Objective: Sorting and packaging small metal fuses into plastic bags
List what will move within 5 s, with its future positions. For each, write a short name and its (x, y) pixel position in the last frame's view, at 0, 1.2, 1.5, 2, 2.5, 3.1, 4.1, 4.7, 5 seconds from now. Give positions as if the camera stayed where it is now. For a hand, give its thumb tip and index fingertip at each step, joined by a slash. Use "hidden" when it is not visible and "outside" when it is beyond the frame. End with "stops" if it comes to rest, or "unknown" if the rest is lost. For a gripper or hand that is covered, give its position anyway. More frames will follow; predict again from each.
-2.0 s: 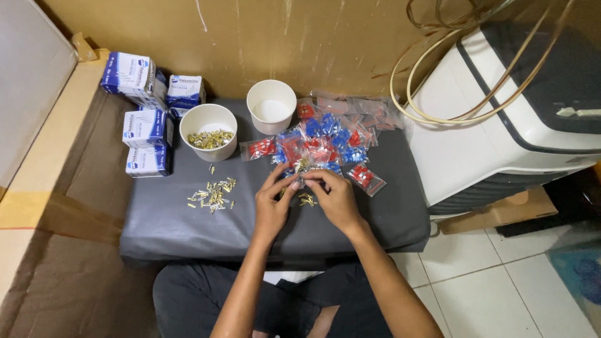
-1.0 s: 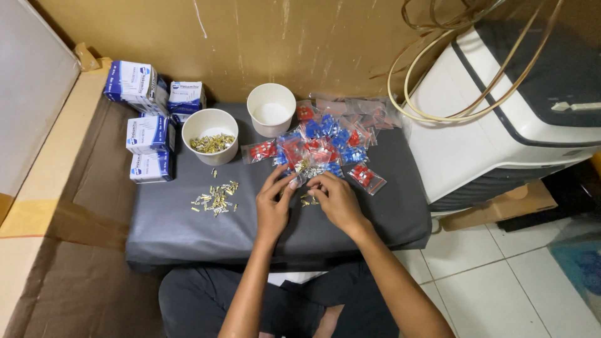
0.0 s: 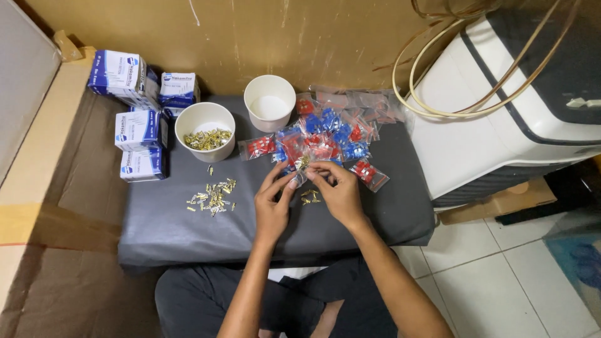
right hand: (308, 176)/(309, 168) (315, 186)/(312, 182) (312, 179)/(309, 176) (314, 180)/(303, 177) (322, 208)/(321, 200) (313, 182)/(313, 179) (316, 188)/(316, 175) (316, 198)/(313, 197) (312, 205)/(310, 195)

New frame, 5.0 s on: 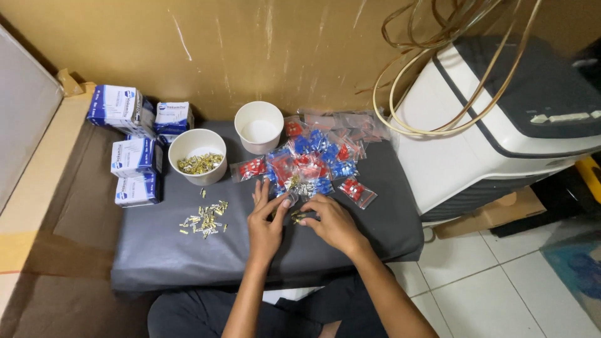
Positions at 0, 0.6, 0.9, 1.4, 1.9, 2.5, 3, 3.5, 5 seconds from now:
right hand: (304, 222)/(302, 212) (307, 212)/(305, 210) (309, 207)/(306, 207) (308, 211)/(304, 207) (307, 214)/(301, 210) (310, 206)/(306, 201) (307, 203)/(302, 197) (304, 213)/(301, 208) (300, 208)/(297, 200)

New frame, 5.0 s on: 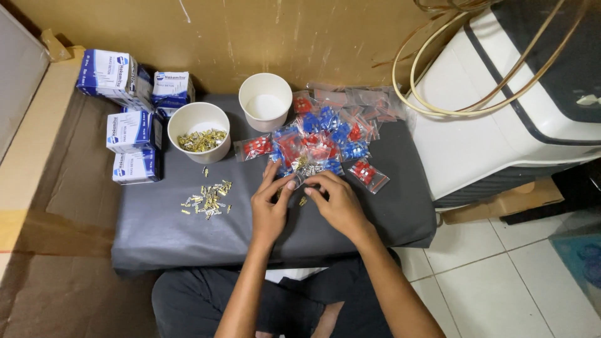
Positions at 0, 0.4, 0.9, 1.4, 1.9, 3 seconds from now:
right hand: (307, 192)/(304, 183) (310, 202)/(307, 201) (312, 203)/(310, 203) (317, 197)/(315, 195) (309, 186)/(300, 186) (308, 207)/(304, 203)

